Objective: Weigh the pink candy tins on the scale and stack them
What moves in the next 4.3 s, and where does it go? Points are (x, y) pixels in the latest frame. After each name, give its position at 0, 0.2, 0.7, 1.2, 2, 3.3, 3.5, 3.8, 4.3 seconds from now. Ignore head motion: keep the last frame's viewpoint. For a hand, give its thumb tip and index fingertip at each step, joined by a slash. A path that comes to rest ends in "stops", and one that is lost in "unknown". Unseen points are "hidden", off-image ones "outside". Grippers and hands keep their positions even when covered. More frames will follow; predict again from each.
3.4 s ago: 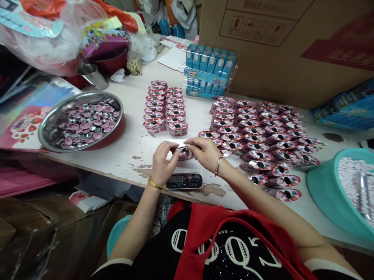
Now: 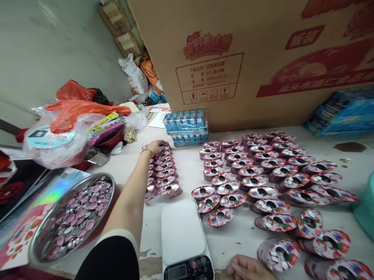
pink oval candy tin: (221, 217) (221, 217) (230, 217) (184, 233) (208, 253) (196, 179) (185, 153) stops
left hand: (165, 145)/(166, 139) (177, 154)/(177, 147) (228, 230)/(227, 228) (184, 246)/(182, 231) (187, 275)/outside (198, 189)/(198, 175) (187, 157)/(185, 150) (187, 158)/(187, 147) (204, 204)/(201, 191)
right hand: (234, 262)/(229, 274) (235, 262)/(230, 271) (238, 272)/(233, 273) (216, 255)/(210, 250) outside outside outside outside outside

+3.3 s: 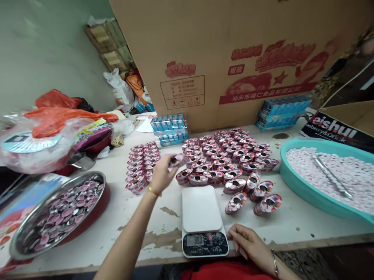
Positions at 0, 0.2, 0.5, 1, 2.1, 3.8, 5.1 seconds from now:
pink oval candy tin: (177, 160) (170, 148) stops
pink oval candy tin: (183, 176) (183, 176) (183, 176) (180, 172) (200, 201) stops
left hand: (179, 166)/(179, 156) (171, 150)/(169, 146) (172, 152)/(172, 144) (184, 179)/(182, 171) (175, 214)/(174, 208) stops
right hand: (230, 228)/(229, 237) (228, 226)/(228, 236) (228, 224)/(228, 234) (230, 230)/(231, 236) (237, 229)/(235, 226) unknown

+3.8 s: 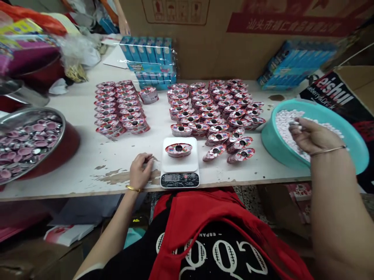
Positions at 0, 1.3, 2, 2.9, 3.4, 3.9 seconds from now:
pink oval candy tin: (178, 149) (178, 149) (178, 149) (149, 97) stops
pink oval candy tin: (181, 130) (181, 130) (181, 130) (181, 130) (180, 128) (180, 150)
left hand: (152, 160)/(153, 156) (151, 160)/(152, 156) (150, 160)/(151, 156) (153, 99)/(151, 93) (178, 133)/(179, 132) (181, 157)/(182, 142)

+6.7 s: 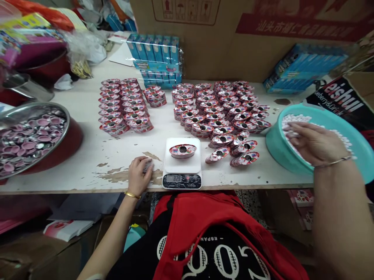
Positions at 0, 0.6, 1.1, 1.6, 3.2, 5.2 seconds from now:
left hand: (152, 165)/(152, 160) (151, 165)/(151, 160) (152, 165)/(152, 160) (152, 165)/(151, 160) (171, 162)/(168, 144) (169, 153)/(166, 137)

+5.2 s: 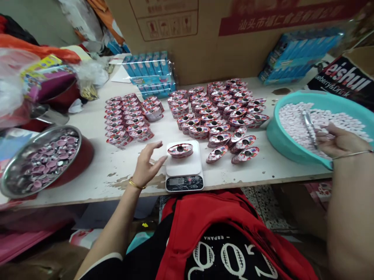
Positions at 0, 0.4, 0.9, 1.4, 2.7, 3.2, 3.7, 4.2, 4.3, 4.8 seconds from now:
pink oval candy tin: (180, 150) (180, 150) (180, 150) (180, 150) (180, 149) (154, 114) (156, 118) stops
pink oval candy tin: (186, 120) (186, 120) (186, 120) (186, 120) (186, 120) (186, 120) (179, 120) (181, 154) stops
left hand: (167, 158)/(163, 143) (153, 173)/(151, 165) (154, 173)/(152, 167) (153, 173)/(152, 168) (181, 157)/(178, 141) (158, 117)/(155, 110) (175, 122)/(178, 116) (170, 162)/(174, 152) (168, 163)/(167, 151) (149, 173)/(147, 167)

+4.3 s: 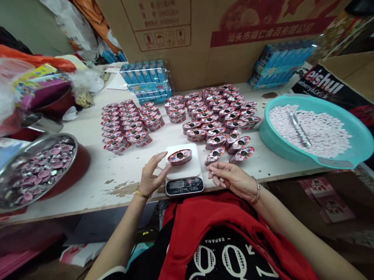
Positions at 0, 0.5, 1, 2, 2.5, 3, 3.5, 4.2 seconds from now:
left hand: (168, 166)/(167, 154) (148, 178)/(147, 171) stops
right hand: (211, 169)/(209, 169) (191, 160)/(192, 160) (180, 157)/(177, 154) (204, 144)/(207, 143) (199, 129)/(198, 129) (280, 133)/(286, 135) (242, 124)/(245, 123) (180, 142)/(179, 140)

